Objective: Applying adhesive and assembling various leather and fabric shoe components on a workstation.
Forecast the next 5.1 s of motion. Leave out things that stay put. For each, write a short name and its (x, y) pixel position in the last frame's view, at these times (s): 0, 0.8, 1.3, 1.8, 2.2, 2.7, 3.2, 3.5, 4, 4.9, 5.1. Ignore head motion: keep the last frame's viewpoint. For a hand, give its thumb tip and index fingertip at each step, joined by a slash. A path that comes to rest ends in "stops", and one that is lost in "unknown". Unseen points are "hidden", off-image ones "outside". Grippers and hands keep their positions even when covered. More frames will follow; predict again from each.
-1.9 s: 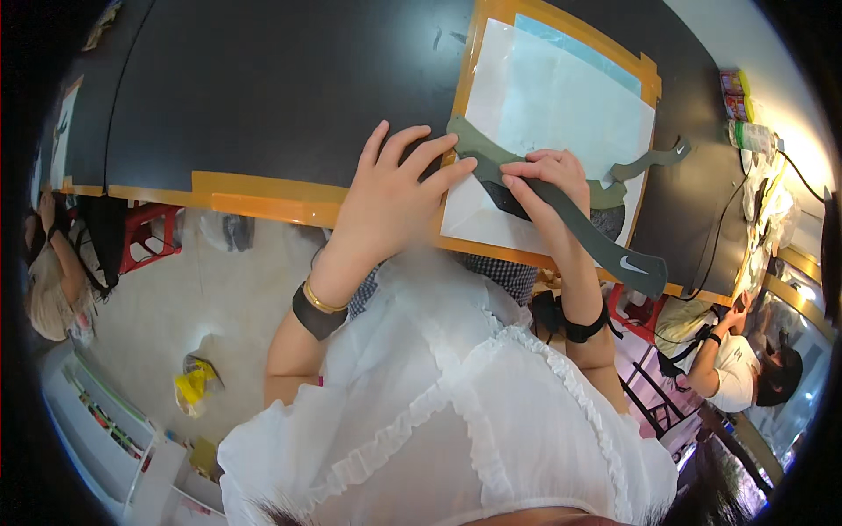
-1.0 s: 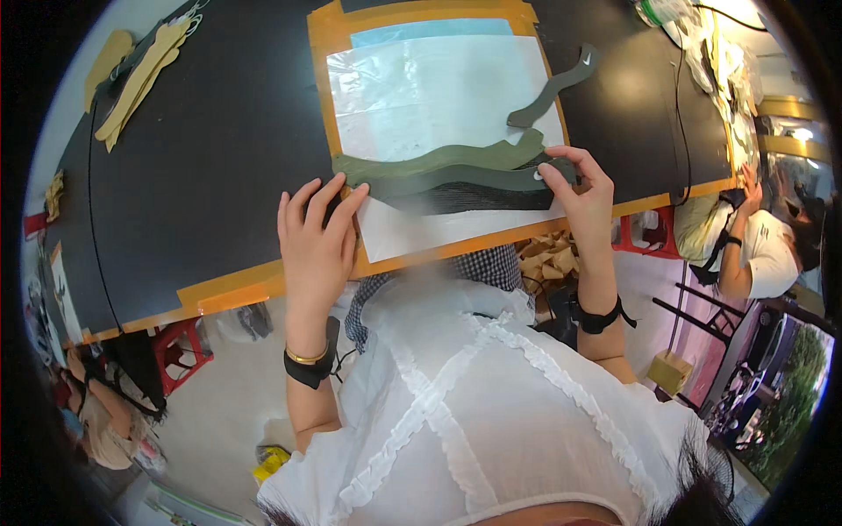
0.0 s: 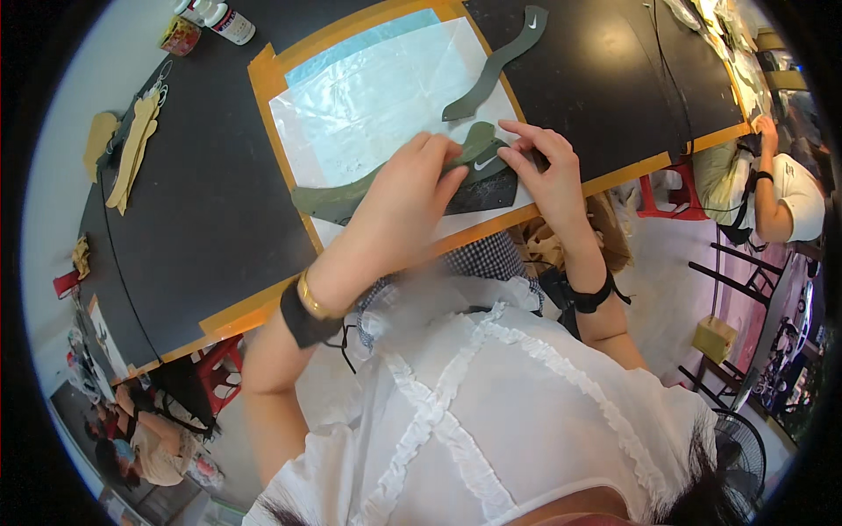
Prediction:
dark green wavy strip with white swoosh: (474, 172) (489, 163) (486, 161) (468, 181) (472, 164) (480, 167) (478, 169) (480, 165) (453, 186) (420, 199) (410, 192)
olive and black mesh shoe upper panel: (471, 195) (465, 206) (464, 206) (454, 214) (474, 194) (477, 197) (476, 195) (476, 193) (453, 211) (434, 216) (419, 207)
left hand: (455, 172)/(452, 155) (480, 159)/(468, 156) (477, 155)/(468, 153) (469, 167)/(467, 159) (470, 146)/(460, 146) (480, 148)/(469, 147) (477, 149)/(465, 147) (478, 153)/(465, 143) (438, 183)/(450, 157) (354, 275)/(350, 231) (334, 249)/(322, 213)
right hand: (501, 154)/(503, 126) (526, 160)/(521, 137) (531, 162)/(526, 138) (525, 164)/(523, 141) (535, 172)/(529, 148) unknown

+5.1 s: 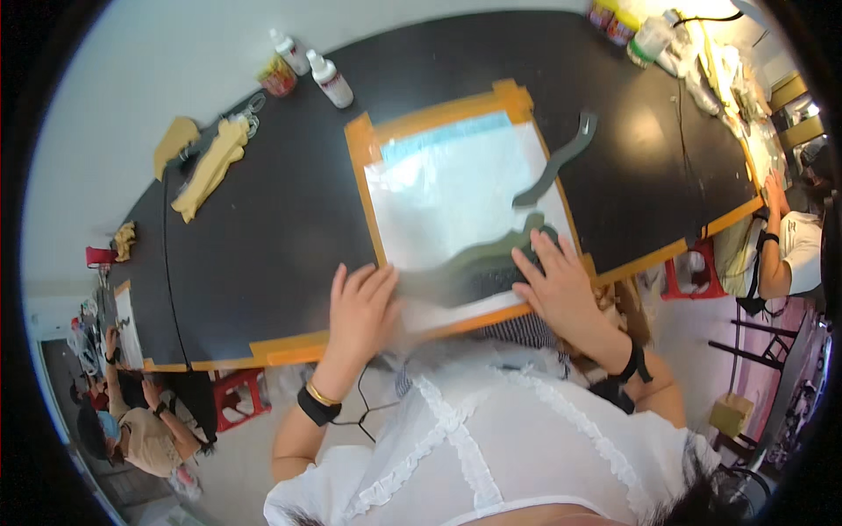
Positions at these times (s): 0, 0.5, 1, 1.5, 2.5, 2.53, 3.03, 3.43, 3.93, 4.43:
dark green wavy strip with white swoosh: (474, 270) (420, 264) (162, 320) (162, 320) (162, 320) (162, 320) (162, 320) hidden hidden hidden
olive and black mesh shoe upper panel: (478, 283) (428, 280) (164, 326) (164, 326) (164, 326) (164, 326) (164, 326) hidden hidden hidden
white spray bottle: (333, 83) (333, 83) (333, 83) (333, 83) (333, 83) (333, 83) (399, 76) (650, 297) (654, 286) (659, 273)
left hand: (400, 308)/(396, 275) (339, 271)/(331, 259) (210, 293)/(200, 280) (543, 285)/(560, 258) (532, 185)/(529, 175) (502, 149)/(502, 137) (386, 53)/(373, 54) (643, 313)/(669, 280) (635, 352)/(651, 336) (633, 290)/(658, 248)
right hand: (518, 289)/(518, 253) (553, 259)/(545, 233) (559, 263)/(552, 247) (572, 294)/(571, 276) (624, 264)/(603, 254) (625, 261)/(603, 257) (669, 297)/(659, 292) (652, 285)/(645, 265) (650, 333)/(644, 318) (665, 332)/(659, 326)

